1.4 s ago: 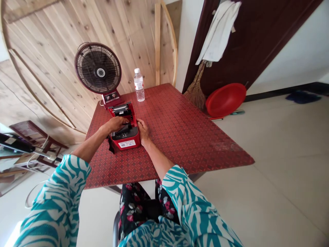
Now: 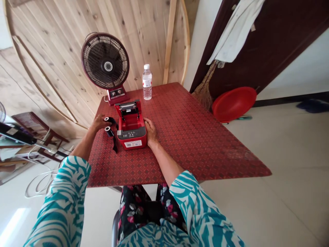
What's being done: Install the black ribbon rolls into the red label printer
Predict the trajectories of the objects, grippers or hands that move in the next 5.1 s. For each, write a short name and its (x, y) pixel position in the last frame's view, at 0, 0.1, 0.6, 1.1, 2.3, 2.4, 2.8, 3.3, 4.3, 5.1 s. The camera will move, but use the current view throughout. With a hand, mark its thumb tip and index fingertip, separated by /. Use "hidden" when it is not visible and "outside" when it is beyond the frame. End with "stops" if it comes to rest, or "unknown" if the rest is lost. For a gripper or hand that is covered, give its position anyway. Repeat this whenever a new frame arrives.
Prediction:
black ribbon roll: (109, 131) (109, 131) (105, 130) (130, 122) (130, 128) stops
left hand: (110, 124)/(105, 117) (108, 124)/(103, 118) (109, 131)/(108, 125) (129, 125)/(133, 122) (110, 110)/(115, 107) unknown

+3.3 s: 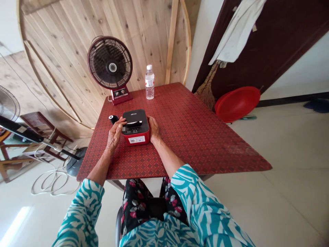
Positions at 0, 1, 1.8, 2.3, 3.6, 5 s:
black ribbon roll: (134, 125) (134, 125) (134, 125) (134, 125) (107, 115) hidden
left hand: (121, 125)/(127, 123) (122, 129)/(121, 120) (123, 130)/(122, 121) (127, 119)/(128, 116) (111, 115)/(107, 109) (108, 114)/(108, 108)

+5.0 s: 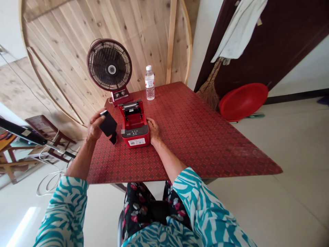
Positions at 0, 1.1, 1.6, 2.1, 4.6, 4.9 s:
black ribbon roll: (107, 121) (135, 127) (135, 126) hidden (136, 127) (136, 127)
left hand: (107, 117)/(107, 111) (132, 122)/(134, 125) (130, 134)/(135, 131) (130, 138)/(132, 130) (126, 135)/(126, 125) (125, 133)/(127, 125)

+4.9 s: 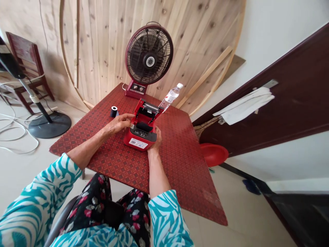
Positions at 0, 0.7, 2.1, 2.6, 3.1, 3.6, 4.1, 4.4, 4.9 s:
black ribbon roll: (144, 126) (146, 124) (149, 123) (154, 125) (140, 118) (129, 113) stops
black ribbon roll: (114, 112) (114, 112) (114, 112) (114, 112) (114, 111) (114, 111) (114, 110) (114, 110) (143, 115)
left hand: (132, 125)/(135, 118) (140, 123)/(143, 123) (146, 125)/(149, 122) (150, 128)/(155, 123) unknown

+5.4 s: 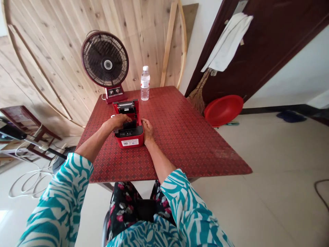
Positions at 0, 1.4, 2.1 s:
left hand: (127, 128)/(132, 127) (111, 128)/(120, 122) (112, 134)/(118, 122)
right hand: (142, 121)/(140, 120) (145, 115)/(138, 118) (148, 119)/(144, 115)

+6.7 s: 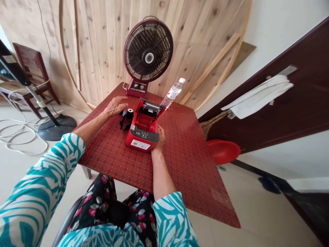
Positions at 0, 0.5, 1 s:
black ribbon roll: (130, 114) (130, 106) (143, 117)
left hand: (125, 107)/(127, 99) (130, 108)/(130, 104) (143, 122)/(145, 113)

